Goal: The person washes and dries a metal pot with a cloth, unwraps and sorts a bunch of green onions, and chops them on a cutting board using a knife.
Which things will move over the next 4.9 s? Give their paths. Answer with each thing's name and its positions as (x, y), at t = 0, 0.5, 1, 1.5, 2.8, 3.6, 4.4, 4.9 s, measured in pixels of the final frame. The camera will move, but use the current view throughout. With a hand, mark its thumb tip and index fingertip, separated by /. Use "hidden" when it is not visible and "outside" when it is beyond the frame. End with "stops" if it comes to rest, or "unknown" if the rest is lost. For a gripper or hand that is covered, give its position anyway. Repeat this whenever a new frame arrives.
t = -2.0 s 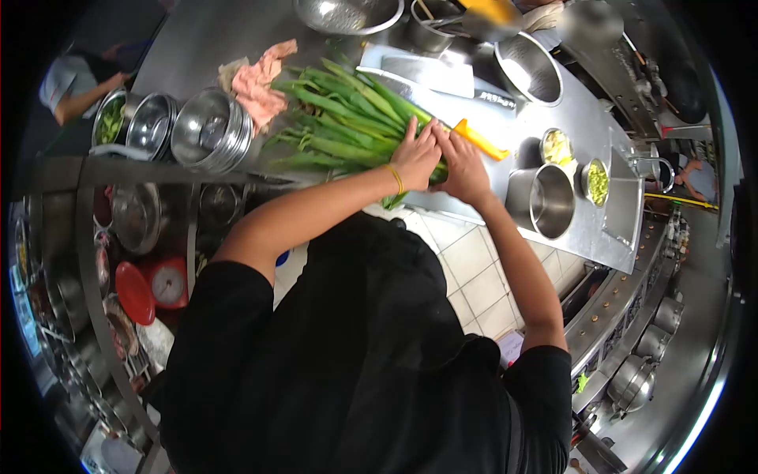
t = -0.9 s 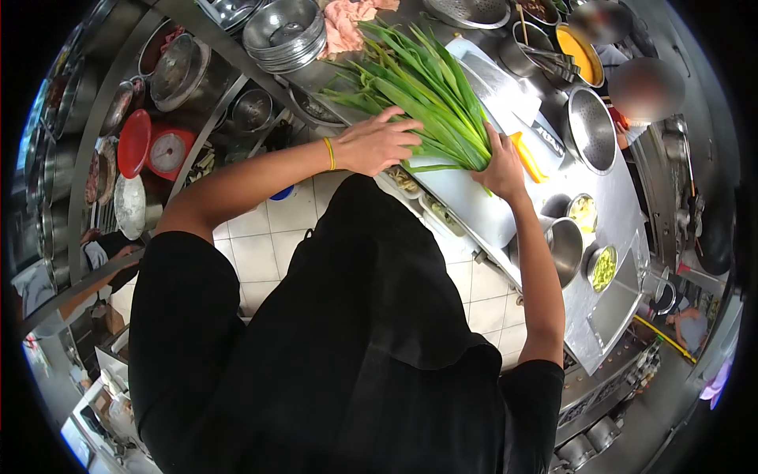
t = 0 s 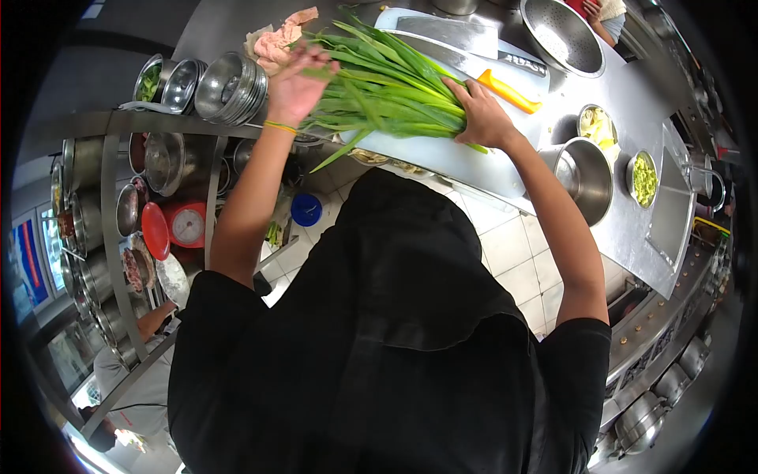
bunch of green onions: (385, 90) (365, 84) (365, 71) (385, 77) (407, 77) (385, 76) (377, 65) (375, 52)
black-handled cleaver: (474, 41) (474, 41) (474, 41) (474, 41) (641, 176) (600, 229) stops
left hand: (301, 62)/(304, 43) (384, 151)/(410, 105) (419, 135)/(460, 69) (442, 123)/(475, 83) (439, 128)/(482, 109) (468, 119)/(483, 86) (419, 100)/(462, 68) (409, 90)/(452, 67)
right hand: (459, 137)/(445, 78) (460, 127)/(441, 77) (449, 119)/(441, 83) (484, 100)/(493, 89) (625, 224)/(640, 198) (468, 134)/(482, 75) (468, 117)/(469, 76) (457, 108)/(464, 70)

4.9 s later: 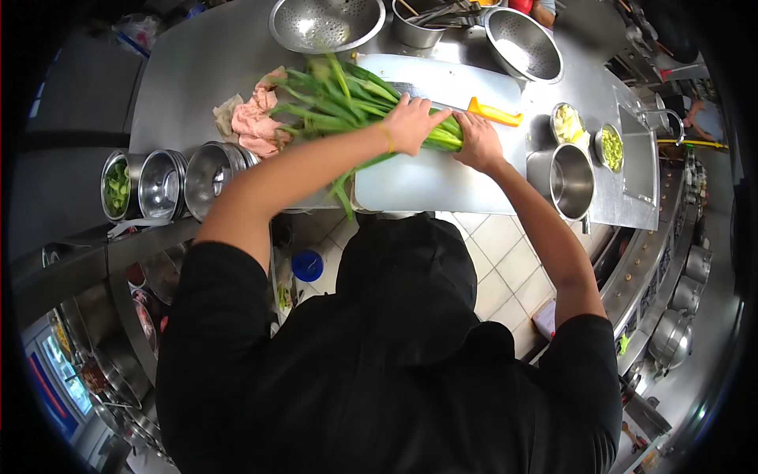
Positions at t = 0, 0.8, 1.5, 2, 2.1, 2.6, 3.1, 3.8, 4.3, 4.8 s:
bunch of green onions: (367, 109) (374, 129) (397, 131) (409, 134) (408, 135) (395, 129) (386, 133) stops
yellow-handled knife: (455, 102) (455, 102) (511, 147) (515, 149) (515, 149) (513, 140) (501, 173) (485, 171) (476, 148) (476, 149)
left hand: (412, 143)/(446, 112) (467, 132)/(471, 117) (469, 133)/(473, 124) (478, 130)/(476, 124) (478, 131)/(476, 123) (469, 133)/(474, 127) stops
right hand: (457, 149)/(457, 112) (459, 153)/(457, 125) (520, 188)/(523, 161) (483, 123)/(479, 114) (480, 124)/(471, 115) (512, 183)/(519, 157) (509, 203)/(511, 194) (491, 194)/(494, 185) (479, 177)/(483, 168) (480, 178)/(483, 167)

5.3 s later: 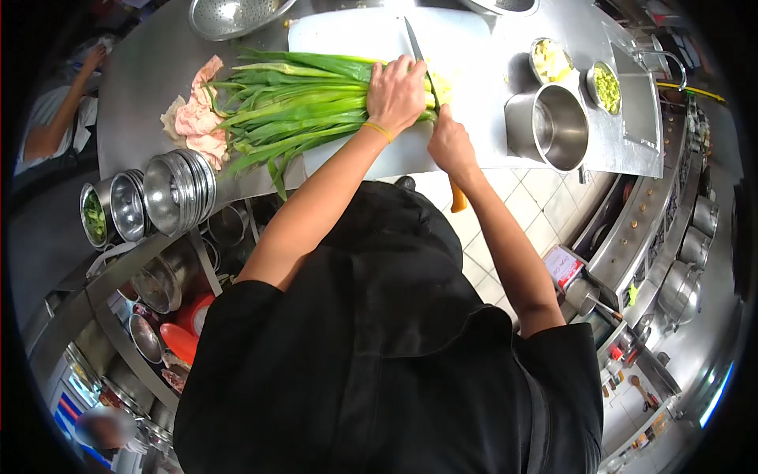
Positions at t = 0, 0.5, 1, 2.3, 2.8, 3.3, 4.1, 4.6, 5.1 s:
bunch of green onions: (322, 104) (321, 101) (319, 101) (313, 105) (310, 101) (311, 104) (304, 104) stops
yellow-handled knife: (435, 101) (447, 110) (449, 125) (429, 100) (433, 110) (425, 101) (437, 124) (437, 124) (438, 137)
left hand: (419, 80)/(423, 69) (411, 82)/(414, 70) (413, 80)/(416, 69) (413, 83)/(415, 71) (410, 79)/(412, 71) (405, 76)/(411, 72) (400, 81)/(407, 71) stops
right hand: (440, 135)/(443, 120) (456, 140)/(457, 124) (460, 155)/(461, 140) (435, 137)/(438, 122) (440, 135)/(443, 124) (429, 135)/(434, 113) (444, 151)/(448, 137) (446, 155)/(448, 137) (443, 163)/(446, 142)

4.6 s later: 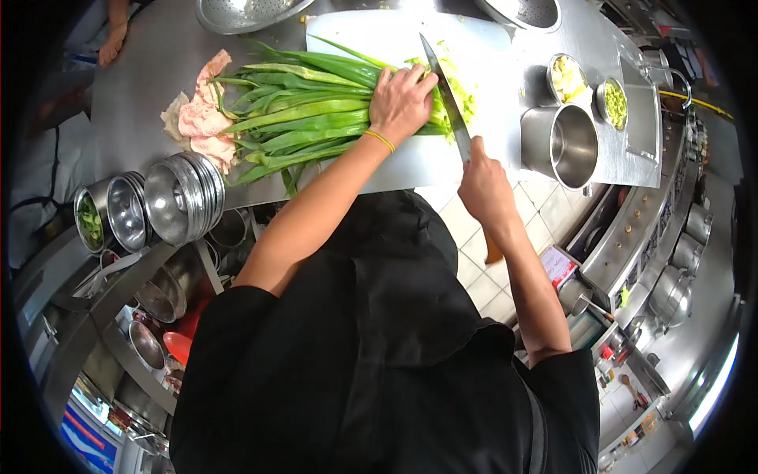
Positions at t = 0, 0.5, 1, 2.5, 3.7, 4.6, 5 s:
bunch of green onions: (327, 109) (327, 110) (328, 108) (324, 108) (310, 107) stops
yellow-handled knife: (462, 140) (461, 154) (446, 121) (452, 149) (435, 118) (440, 128) (430, 116)
left hand: (425, 90)/(431, 81) (424, 90)/(430, 81) (424, 89)/(428, 79) (416, 85)/(421, 79) (409, 89)/(416, 74) (407, 94)/(412, 85) (405, 89)/(410, 80)
right hand: (471, 174)/(474, 155) (468, 181)/(471, 160) (448, 159)/(452, 137) (459, 182)/(464, 158) (440, 140)/(440, 125) (449, 159)/(453, 143) (436, 145)/(441, 130)

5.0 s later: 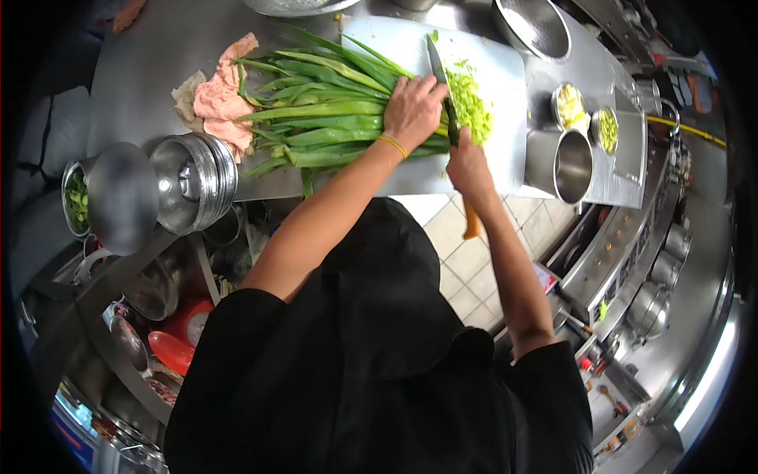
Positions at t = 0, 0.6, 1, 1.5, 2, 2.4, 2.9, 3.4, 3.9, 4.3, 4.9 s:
bunch of green onions: (339, 109) (339, 107) (338, 108) (338, 113) (342, 106) (342, 106) (342, 106) (335, 82) (345, 102) (348, 103) (351, 109)
yellow-handled knife: (454, 128) (464, 166) (464, 167) (449, 154) (456, 146) (446, 143) (446, 152) (450, 153) (458, 158) stops
left hand: (436, 100)/(442, 93) (437, 100)/(439, 94) (435, 97)/(437, 93) (432, 95)/(436, 89) (426, 71)/(434, 64) (325, 272)/(332, 260) (413, 196)/(435, 128) (408, 125)/(429, 66) (428, 132)/(446, 96) (421, 142)/(452, 88) (451, 132)/(452, 96)
right hand: (456, 156)/(461, 142) (470, 195)/(476, 174) (474, 196)/(476, 177) (451, 178)/(458, 163) (457, 158)/(458, 144) (449, 165)/(452, 149) (451, 174)/(452, 155) (453, 175)/(459, 164) (461, 186)/(466, 169) stops

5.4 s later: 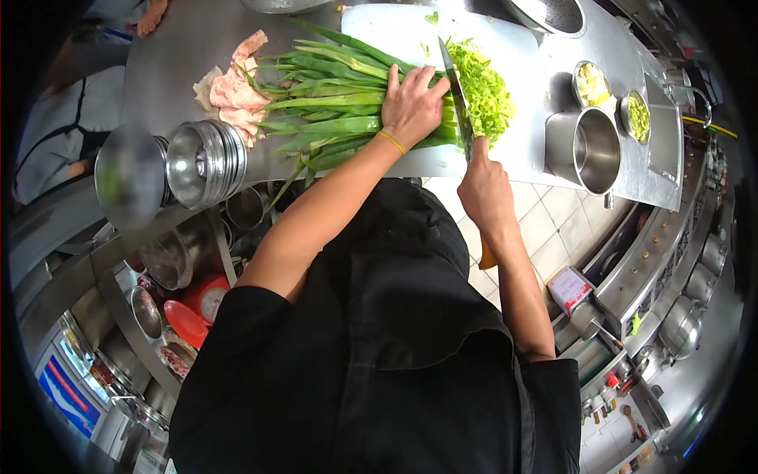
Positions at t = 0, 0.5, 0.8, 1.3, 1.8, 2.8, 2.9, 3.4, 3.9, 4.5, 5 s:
yellow-handled knife: (467, 140) (463, 128) (456, 130) (452, 110) (454, 122) (453, 150) (444, 116) (442, 112) (443, 126) (434, 131) (442, 129)
left hand: (437, 94)/(444, 84) (437, 97)/(442, 85) (436, 97)/(440, 85) (436, 95)/(438, 85) (434, 93)/(435, 82) (427, 90)/(432, 82) (425, 89)/(429, 81) (423, 88)/(428, 80) (418, 84)/(426, 75) (421, 87)/(426, 80) (421, 83)/(434, 65)
right hand: (474, 176)/(479, 153) (470, 160)/(474, 140) (457, 168)/(464, 150) (451, 141)/(458, 127) (457, 145)/(462, 130) (460, 186)/(463, 157) (444, 151)/(450, 127) (442, 141)/(448, 122) (447, 146)/(453, 125) (433, 166)/(441, 142) (443, 145)/(452, 130)

